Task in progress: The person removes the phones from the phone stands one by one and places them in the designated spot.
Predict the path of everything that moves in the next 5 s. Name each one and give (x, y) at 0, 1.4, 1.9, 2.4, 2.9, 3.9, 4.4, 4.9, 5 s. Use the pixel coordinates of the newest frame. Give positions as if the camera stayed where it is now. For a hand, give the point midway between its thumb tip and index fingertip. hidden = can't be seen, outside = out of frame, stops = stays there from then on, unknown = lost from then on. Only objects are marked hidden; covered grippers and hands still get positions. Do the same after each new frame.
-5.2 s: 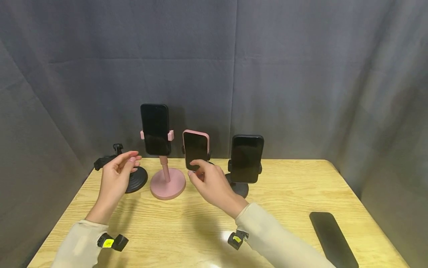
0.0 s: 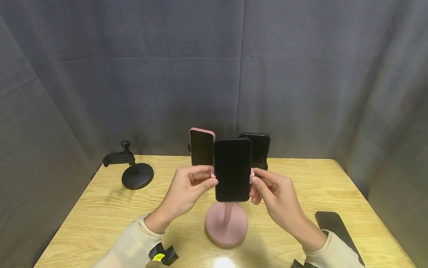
pink phone stand: (229, 208) (235, 212) stops
black smartphone: (233, 170) (241, 177) stops
left hand: (218, 176) (227, 180) stops
right hand: (248, 173) (257, 179) (262, 164) (227, 156) (214, 155) (220, 156) stops

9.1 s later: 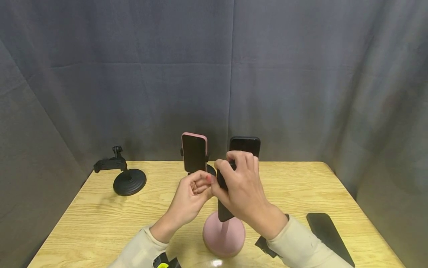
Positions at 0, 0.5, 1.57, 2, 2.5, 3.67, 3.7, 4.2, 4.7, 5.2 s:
pink phone stand: (225, 224) (225, 225) (224, 225) (225, 222) (225, 223) (227, 209) (227, 209) (227, 209) (224, 209) (215, 207)
black smartphone: (229, 189) (228, 190) (226, 189) (225, 187) (229, 187) (256, 186) (256, 186) (267, 185) (277, 185) (282, 188)
left hand: (218, 182) (217, 181) (217, 180) (217, 181) (218, 180) (223, 181) (223, 180) (224, 180) (221, 178) (212, 174)
right hand: (217, 168) (216, 169) (214, 167) (215, 165) (221, 161) (248, 159) (249, 159) (259, 159) (268, 160) (272, 162)

